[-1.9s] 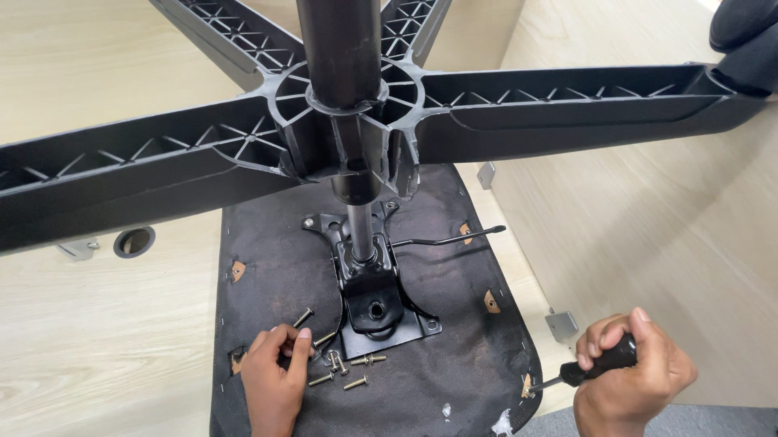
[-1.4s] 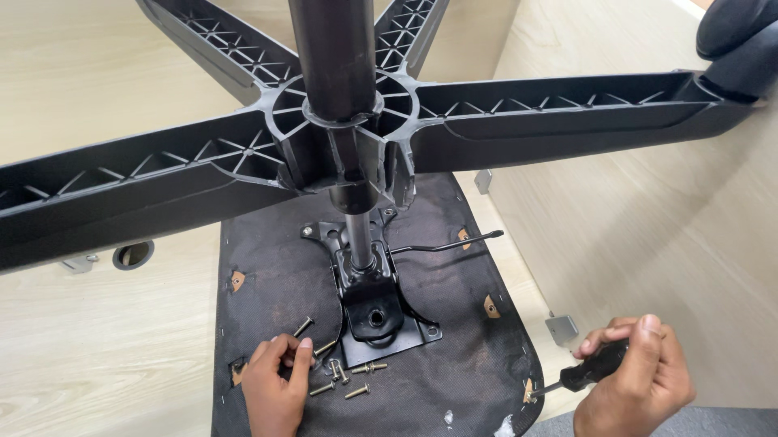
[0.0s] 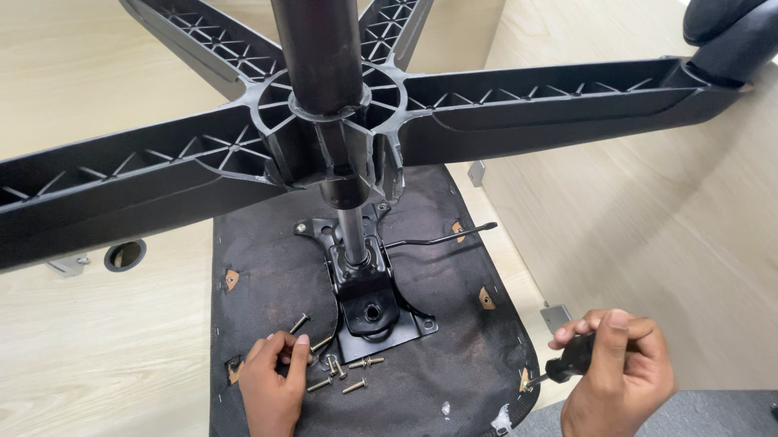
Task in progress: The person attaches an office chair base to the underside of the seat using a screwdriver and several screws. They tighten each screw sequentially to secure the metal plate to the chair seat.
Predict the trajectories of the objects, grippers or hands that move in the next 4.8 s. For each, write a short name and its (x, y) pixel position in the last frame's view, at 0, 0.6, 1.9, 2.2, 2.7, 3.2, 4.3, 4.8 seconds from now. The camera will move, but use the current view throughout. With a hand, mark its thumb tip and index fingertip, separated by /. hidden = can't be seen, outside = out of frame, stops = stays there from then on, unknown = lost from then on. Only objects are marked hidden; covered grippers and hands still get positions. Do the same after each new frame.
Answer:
black-handled screwdriver: (565, 365) (568, 359) (569, 353) (557, 352) (558, 353) (572, 357) (576, 352) (578, 352)
right hand: (623, 312)/(602, 337) (624, 300)/(614, 325) (634, 314)/(594, 316) (578, 309)/(581, 300) (578, 320)/(584, 302) (603, 331)/(602, 311) (604, 315)/(612, 302) (611, 329)/(620, 302)

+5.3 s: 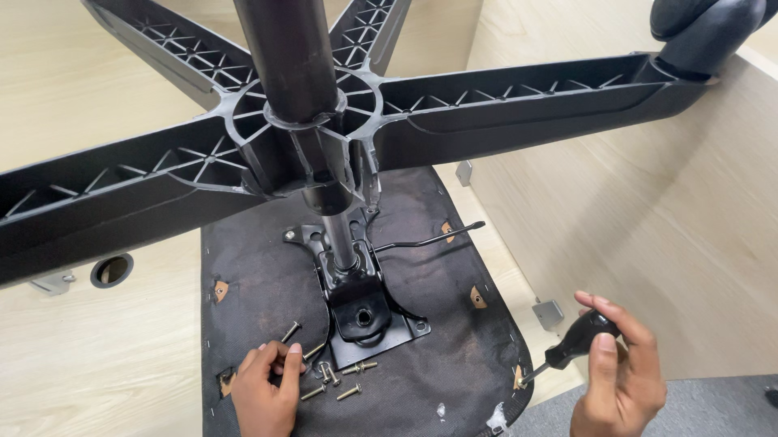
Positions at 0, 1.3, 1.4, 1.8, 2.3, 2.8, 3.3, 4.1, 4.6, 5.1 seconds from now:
black-handled screwdriver: (563, 352) (565, 353) (563, 350) (561, 351) (566, 351) (562, 349) (555, 347) (555, 342) (547, 336) (545, 336)
right hand: (593, 326)/(603, 303) (588, 330)/(607, 303) (591, 332)/(608, 303) (582, 326)/(599, 311) (601, 327)/(610, 303) (586, 321)/(599, 297) (570, 316)/(598, 293) (578, 310)/(587, 285) (559, 300)/(580, 277) (557, 300)/(572, 278)

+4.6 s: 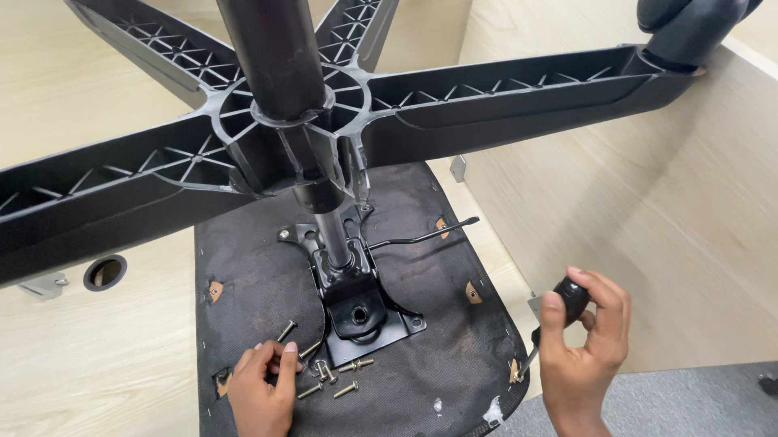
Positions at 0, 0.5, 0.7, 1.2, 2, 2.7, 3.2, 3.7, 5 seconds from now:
black-handled screwdriver: (542, 330) (540, 330) (544, 330) (552, 332) (545, 336) (549, 336) (545, 332) (546, 335) (554, 340)
right hand: (553, 294)/(573, 271) (551, 294)/(566, 272) (568, 291)/(576, 268) (577, 295)/(581, 270) (562, 297)/(578, 272) (560, 296)/(578, 279) (554, 294)/(573, 275) (560, 296)/(579, 275) (563, 304)/(589, 287)

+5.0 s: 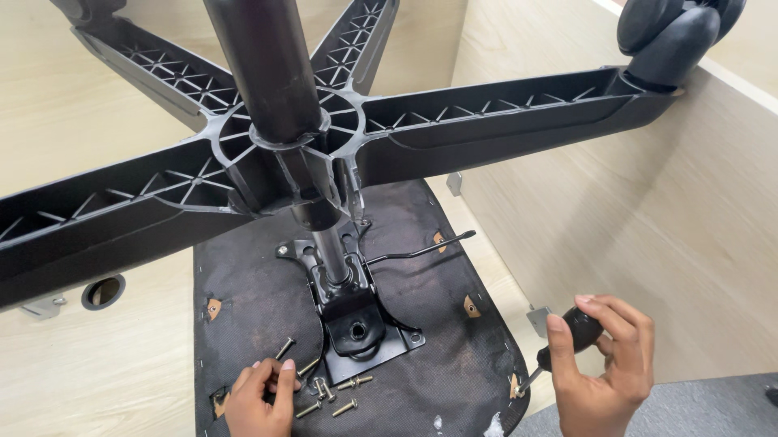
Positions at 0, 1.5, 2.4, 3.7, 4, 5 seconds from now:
right hand: (557, 317)/(581, 300) (548, 315)/(572, 293) (561, 314)/(572, 292) (577, 323)/(586, 300) (562, 316)/(577, 296) (576, 327)/(583, 297)

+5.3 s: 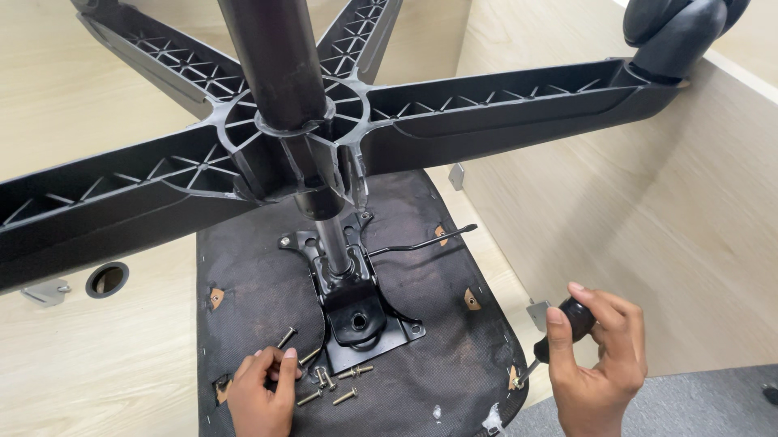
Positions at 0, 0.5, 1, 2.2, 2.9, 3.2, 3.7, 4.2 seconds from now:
black-handled screwdriver: (546, 346) (550, 346) (553, 341) (522, 312) (482, 325) (477, 312) stops
silver screw: (519, 384) (519, 384) (519, 384) (518, 404) (514, 387) stops
left hand: (290, 352)/(289, 366) (324, 334)/(317, 343) (498, 405)/(489, 358) (522, 406)/(514, 383) (518, 401)/(520, 385) (518, 405)/(524, 378) (517, 405)/(525, 388) (524, 403)/(528, 386)
right hand: (558, 311)/(577, 289) (579, 316)/(585, 288) (576, 305)/(586, 278) (531, 246)/(527, 224) (435, 297)/(431, 283) (428, 281)/(421, 272) (427, 269)/(417, 262) (428, 266)/(418, 262)

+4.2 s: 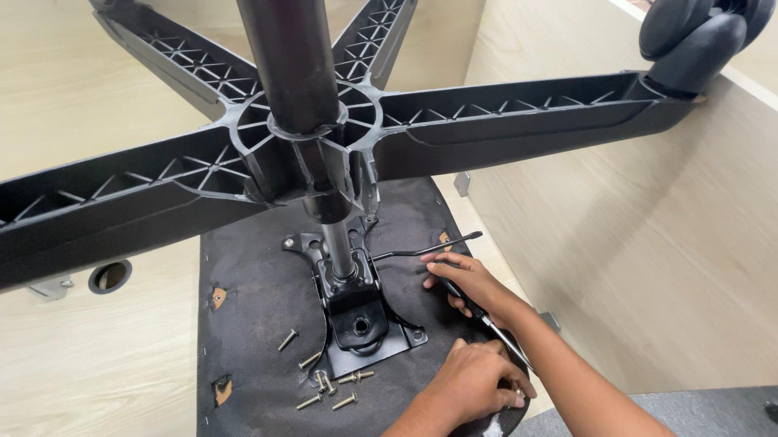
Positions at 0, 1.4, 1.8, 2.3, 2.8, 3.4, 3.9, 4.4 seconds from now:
silver screw: (519, 395) (523, 391) (525, 393) (526, 392) (524, 390) (513, 392) (382, 334) hidden
left hand: (524, 410)/(529, 393) (525, 407)/(528, 391) (527, 409)/(529, 391) (529, 410)/(528, 392) (534, 412)/(526, 384) (525, 394)/(508, 382) (389, 343)/(387, 328) (323, 361)/(320, 347)

